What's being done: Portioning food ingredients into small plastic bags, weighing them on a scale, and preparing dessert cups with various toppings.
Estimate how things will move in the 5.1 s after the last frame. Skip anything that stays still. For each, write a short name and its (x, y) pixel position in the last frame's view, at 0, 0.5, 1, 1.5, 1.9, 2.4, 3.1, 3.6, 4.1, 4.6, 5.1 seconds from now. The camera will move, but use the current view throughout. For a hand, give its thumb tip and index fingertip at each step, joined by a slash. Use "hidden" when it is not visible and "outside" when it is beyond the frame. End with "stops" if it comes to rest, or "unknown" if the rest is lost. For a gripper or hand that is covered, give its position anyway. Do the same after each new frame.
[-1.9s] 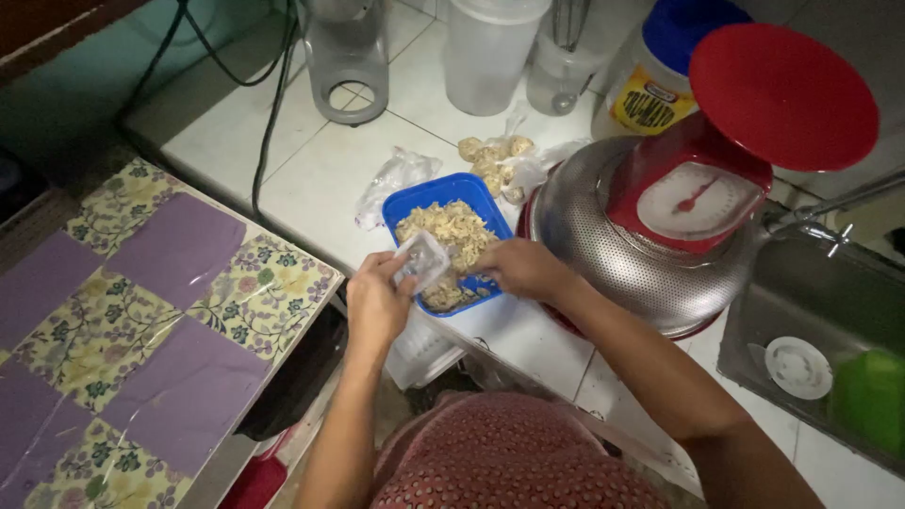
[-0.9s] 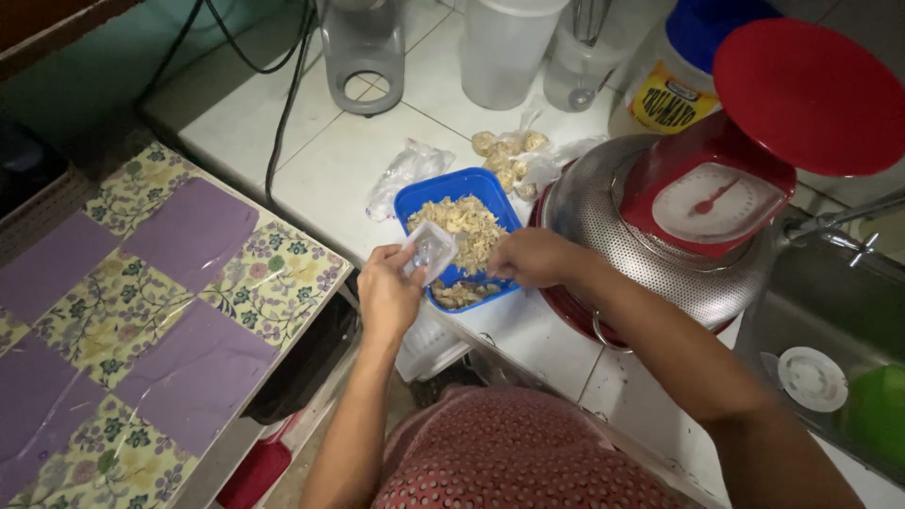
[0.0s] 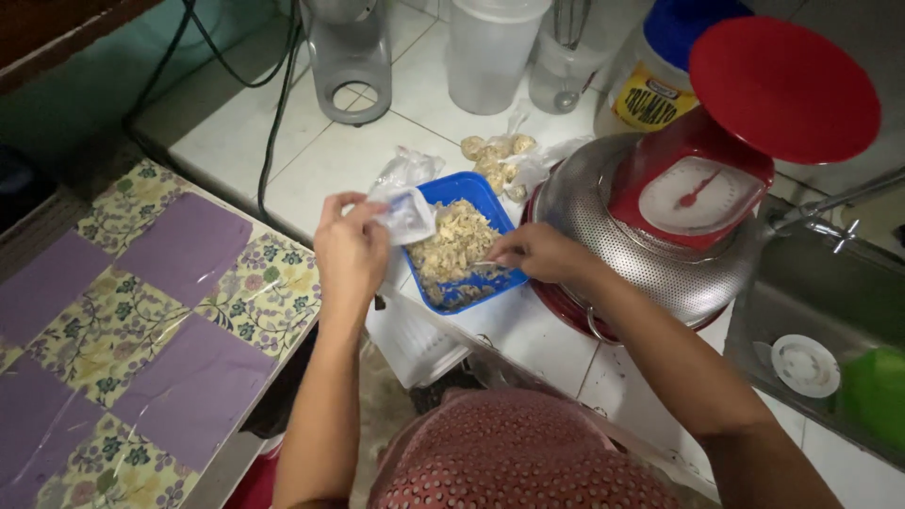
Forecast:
small clear plastic bag: (406, 216) (445, 236) (456, 255) (458, 246) (408, 200) (404, 212) (412, 212) (394, 218) (389, 202) (454, 221) (460, 218)
metal spoon: (482, 263) (505, 239) (485, 243) (468, 246) (457, 248) (483, 260) (461, 282) (465, 280) (474, 231) (474, 220) (474, 204)
left hand: (374, 225)/(383, 206) (423, 244)/(435, 214) (463, 259)/(446, 231) (449, 255)/(445, 227) (410, 213)/(397, 168) (404, 223)/(390, 181) (411, 225)/(400, 180) (392, 229)/(379, 187) (391, 218)/(377, 170) (454, 245)/(447, 189) (451, 236)/(447, 189)
right hand: (499, 263)/(487, 257) (533, 238)/(524, 232) (475, 241)/(479, 242) (510, 217)/(514, 222) (487, 258)/(471, 253) (516, 257)/(510, 259) (492, 265)/(477, 266) (491, 267)/(477, 264) (503, 223)/(489, 220) (497, 218)/(494, 215) (512, 210)/(513, 213)

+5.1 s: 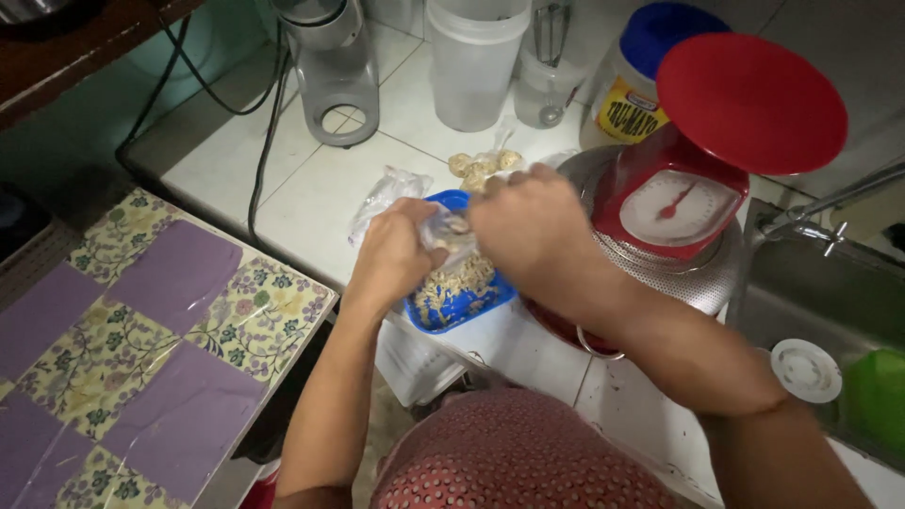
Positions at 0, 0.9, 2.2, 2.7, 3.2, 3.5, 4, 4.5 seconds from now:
small clear plastic bag: (448, 236) (585, 75) (749, 80) stops
metal spoon: (460, 223) (471, 288) (485, 284) (481, 285) (471, 268) (450, 281) (471, 276) (460, 303)
left hand: (440, 255)/(434, 208) (551, 73)/outside (510, 202)/(509, 102) (325, 312)/(305, 256) (317, 322)/(297, 274) (320, 334)/(299, 289) (317, 341)/(295, 295) (339, 332)/(323, 288)
right hand: (496, 228)/(499, 230) (501, 298)/(502, 291) (503, 320)/(506, 292) (510, 297)/(515, 289) (500, 279)/(500, 273) (485, 291)/(481, 290) (500, 275)/(501, 275) (498, 289)/(486, 287)

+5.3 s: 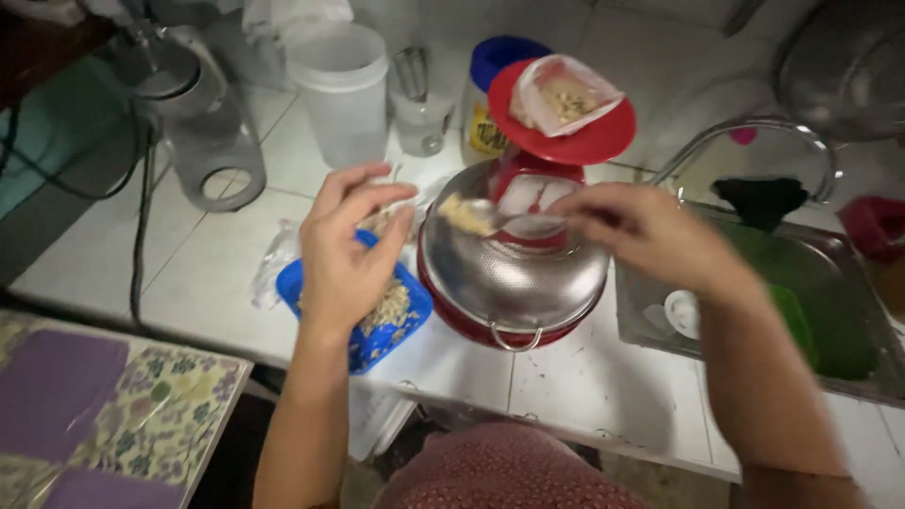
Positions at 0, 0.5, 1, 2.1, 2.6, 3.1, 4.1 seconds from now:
small clear plastic bag: (563, 96) (577, 90) (581, 88) (565, 89) stops
metal spoon: (516, 223) (634, 91) hidden (418, 297) (401, 309) stops
left hand: (409, 213)/(406, 190) (555, 91)/(559, 45) (559, 100)/outside (391, 151)/(384, 96) (322, 260)/(313, 222) (393, 241)/(397, 213) (425, 232)/(428, 206)
right hand: (573, 230)/(555, 216) (701, 104)/(686, 82) (624, 62)/(626, 48) (449, 312)/(442, 304) (431, 319)/(432, 313) (441, 328)/(442, 324) (641, 310)/(620, 287)

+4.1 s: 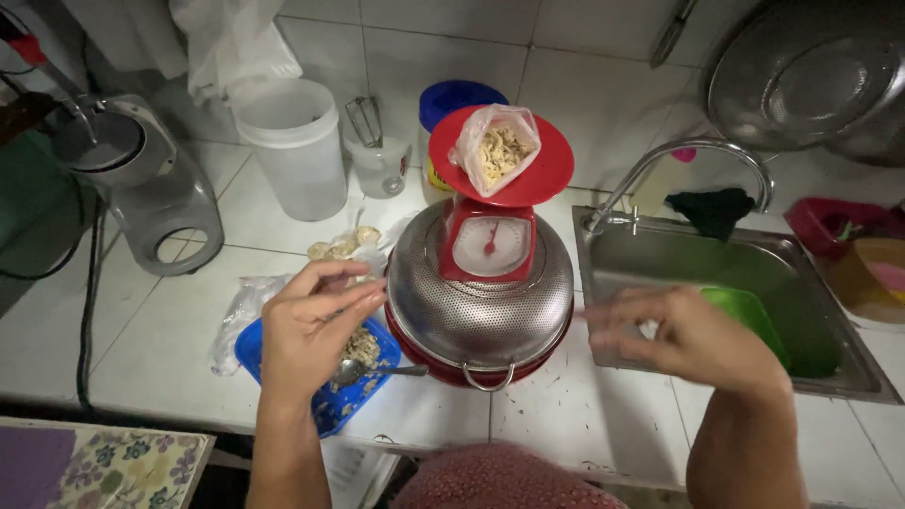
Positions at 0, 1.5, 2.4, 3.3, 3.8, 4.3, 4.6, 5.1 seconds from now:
small clear plastic bag: (496, 148) (408, 194) (396, 221) (419, 284) (409, 287) (391, 292) (392, 291) (384, 287)
left hand: (376, 302)/(377, 276) (318, 54)/(319, 39) (335, 294)/(333, 268) (354, 304)/(356, 303) (339, 303)/(341, 295) (320, 291)/(332, 268) (315, 301)/(398, 264) (443, 313)/(429, 298)
right hand: (598, 359)/(576, 336) (478, 68)/(463, 60) (386, 136)/(389, 128) (465, 222)/(463, 223) (457, 233)/(457, 233) (415, 236)/(418, 232) (370, 233)/(376, 223) (335, 254)/(340, 242)

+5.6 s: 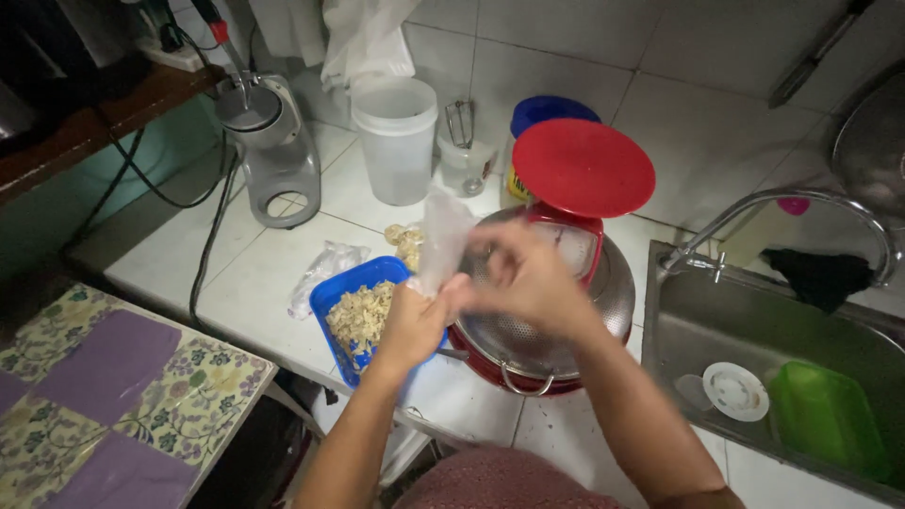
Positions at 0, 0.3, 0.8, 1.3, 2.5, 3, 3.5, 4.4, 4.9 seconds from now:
small clear plastic bag: (441, 254) (472, 273) (467, 299) (448, 295) hidden (475, 383) (469, 338) (475, 340) (458, 316)
left hand: (458, 277)/(464, 289) (460, 300)/(457, 304) (477, 327)/(486, 317) (448, 314)/(455, 341) (474, 397)/(483, 384) (476, 381)/(476, 362) (453, 339)/(461, 338) (467, 340)/(471, 323) (452, 323)/(458, 316)
right hand: (494, 248)/(486, 232) (454, 308)/(452, 284) (465, 290)/(464, 288) (484, 291)/(483, 234) (493, 398)/(496, 389) (479, 374)/(474, 364) (502, 343)/(497, 354) (494, 335)/(479, 311) (461, 344)/(466, 324)

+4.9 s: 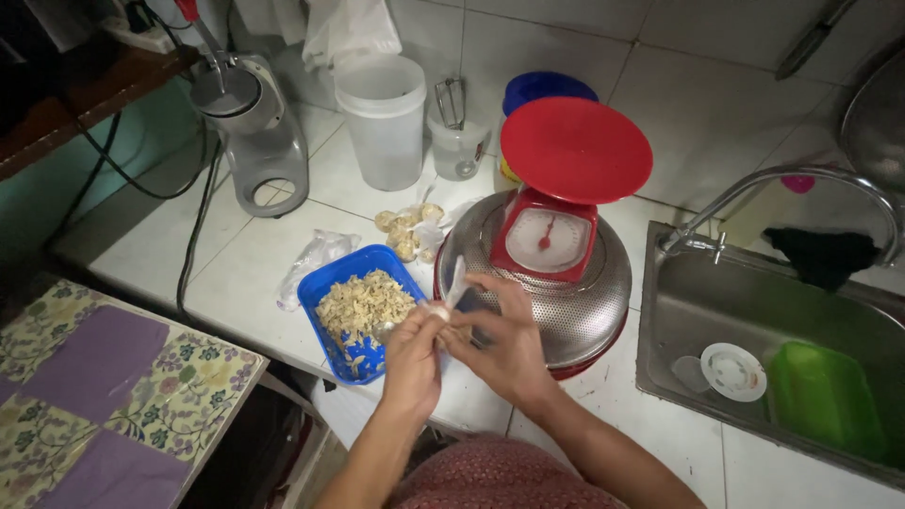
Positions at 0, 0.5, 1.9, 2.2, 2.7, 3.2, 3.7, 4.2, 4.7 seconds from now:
small clear plastic bag: (445, 311) (448, 323) (466, 338) (451, 337) (461, 337) (461, 364) (445, 281) (424, 239) hidden
left hand: (440, 318)/(447, 310) (442, 329)/(446, 322) (450, 347)/(452, 335) (434, 317)/(449, 311) (444, 321)/(436, 332) (465, 349)/(474, 348) (436, 313)/(440, 304) (425, 226)/(421, 209) (288, 242)/(286, 243)
right hand: (448, 341)/(452, 321) (451, 340)/(456, 324) (474, 326)/(471, 323) (450, 347)/(460, 333) (457, 318)/(464, 305) (457, 293)/(462, 281) (490, 274)/(488, 249) (494, 344)/(496, 286) (431, 377)/(423, 344)

